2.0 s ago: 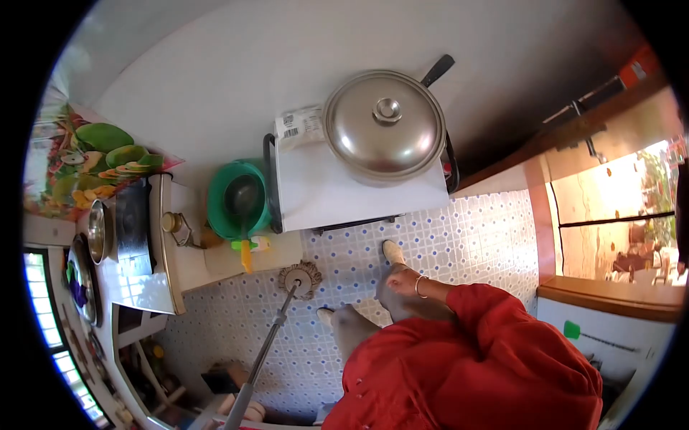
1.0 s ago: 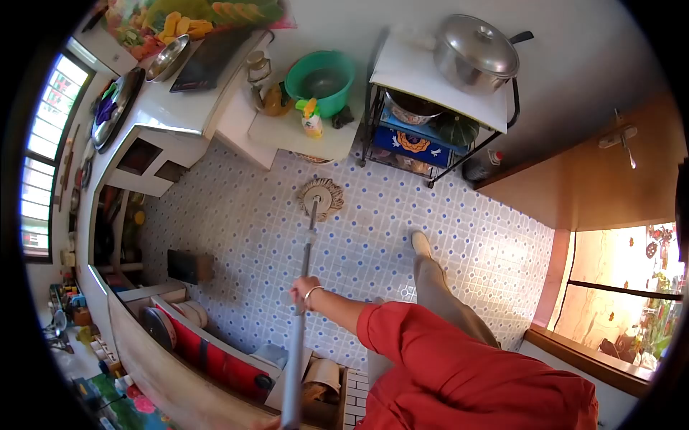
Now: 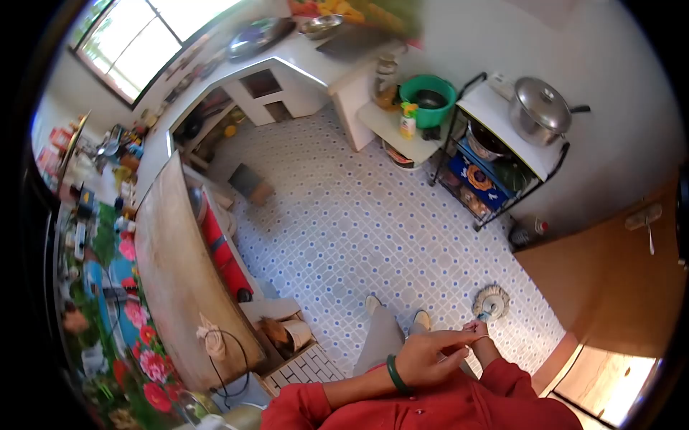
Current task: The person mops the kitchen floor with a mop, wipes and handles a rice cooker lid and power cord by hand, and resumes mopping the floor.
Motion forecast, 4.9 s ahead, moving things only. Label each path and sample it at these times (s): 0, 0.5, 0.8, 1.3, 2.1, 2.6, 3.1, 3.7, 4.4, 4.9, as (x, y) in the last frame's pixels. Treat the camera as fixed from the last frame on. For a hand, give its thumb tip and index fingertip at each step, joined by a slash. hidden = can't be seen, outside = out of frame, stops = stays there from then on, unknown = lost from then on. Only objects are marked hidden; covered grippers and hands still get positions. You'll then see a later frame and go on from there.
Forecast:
spin mop with blue-grey handle: (480, 321) (401, 305) (277, 232) (254, 186) (275, 187) hidden hidden (284, 149) (346, 221) (325, 230)
left hand: (460, 351)/(472, 332) (327, 364)/(345, 352) (215, 296)/(220, 280) (240, 230)/(234, 216) (295, 225)/(301, 225) unknown
right hand: (470, 322)/(472, 326) (400, 305)/(406, 307) (307, 251)/(312, 252) (274, 215)/(276, 215) (299, 214)/(307, 213) unknown

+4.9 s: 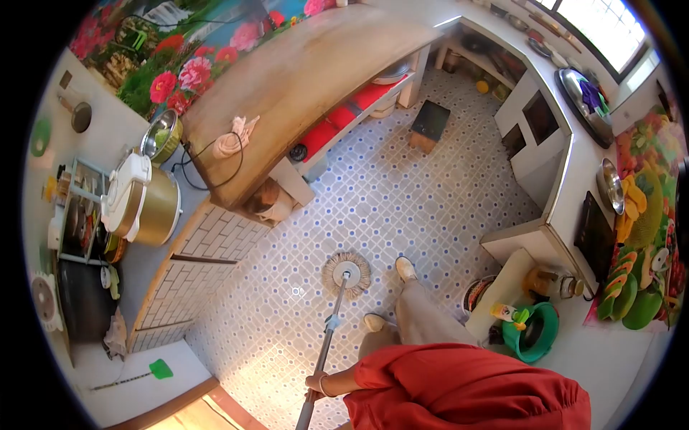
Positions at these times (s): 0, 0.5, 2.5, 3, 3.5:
spin mop with blue-grey handle: (373, 266) (361, 242) hidden (439, 105) (468, 107)
small black-topped wooden stool: (430, 124) (430, 124) hidden (463, 155) (530, 204)

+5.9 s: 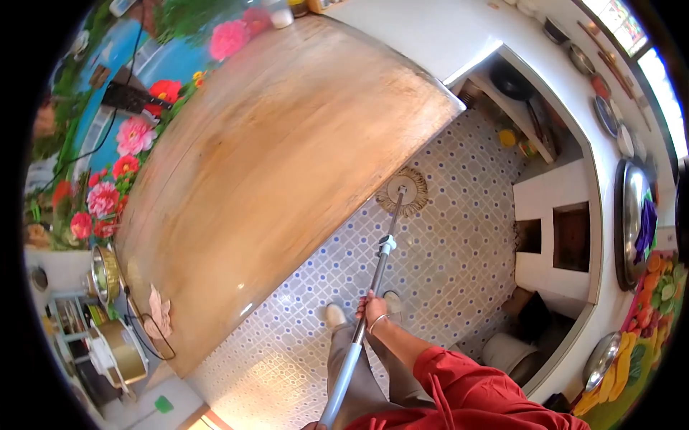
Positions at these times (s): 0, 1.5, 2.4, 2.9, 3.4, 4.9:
spin mop with blue-grey handle: (378, 275) hidden (292, 382) (269, 413) outside hidden

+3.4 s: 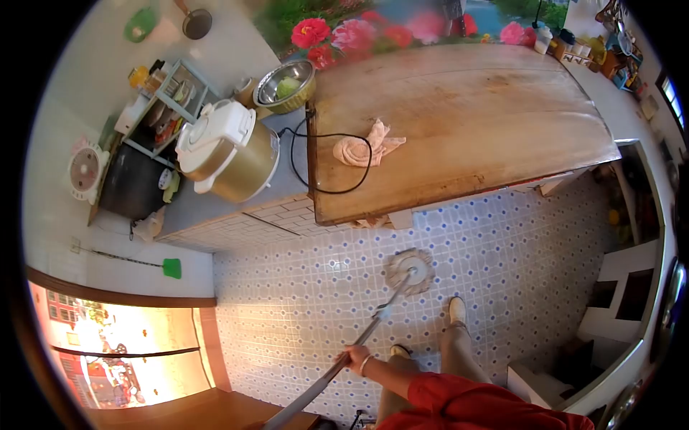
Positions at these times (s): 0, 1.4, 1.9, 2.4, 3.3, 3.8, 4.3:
spin mop with blue-grey handle: (366, 334) hidden hidden (445, 286) (412, 352) (404, 340) (394, 323)

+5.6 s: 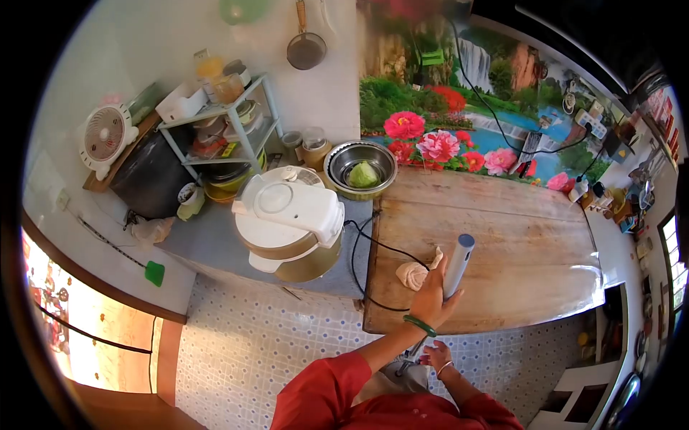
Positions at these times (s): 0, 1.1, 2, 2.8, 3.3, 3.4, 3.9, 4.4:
pale pink cloth: (417, 273) (417, 273) (417, 273) (424, 274) (264, 255) (270, 247) (251, 238) (253, 241)
left hand: (460, 292)/(447, 257) (427, 322)/(404, 283) (336, 294)/(341, 279) (408, 270)/(402, 266) (246, 245)/(236, 237) (262, 236)/(258, 226) (261, 242)/(261, 238) (285, 241)/(289, 234)
right hand: (426, 348)/(433, 342) (389, 329)/(393, 316) (395, 329)/(399, 308) (397, 336)/(400, 307) stops

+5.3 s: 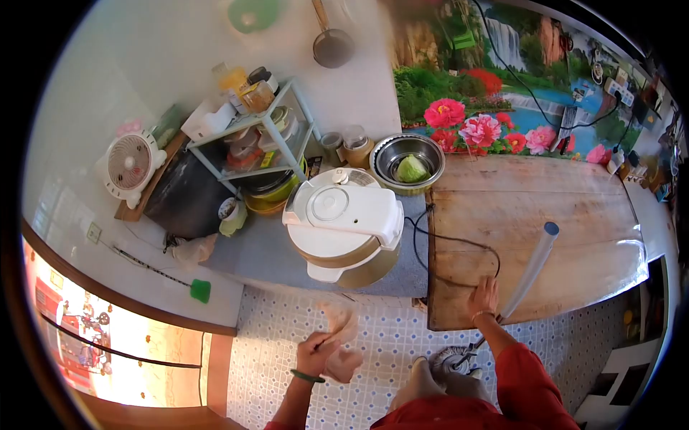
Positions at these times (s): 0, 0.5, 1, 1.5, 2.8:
spin mop with blue-grey handle: (498, 320) (498, 320) (505, 323) (517, 320) (517, 328)
pale pink cloth: (340, 342) (389, 390) (414, 428) outside outside
black power cord: (490, 279) (505, 277) stops
left hand: (337, 344)/(333, 336) (378, 385)/(375, 383) (395, 420)/(390, 414) outside outside
right hand: (471, 293)/(481, 276) (466, 328)/(469, 309) (495, 333)/(494, 322) (498, 330)/(498, 317) (495, 330)/(489, 326)

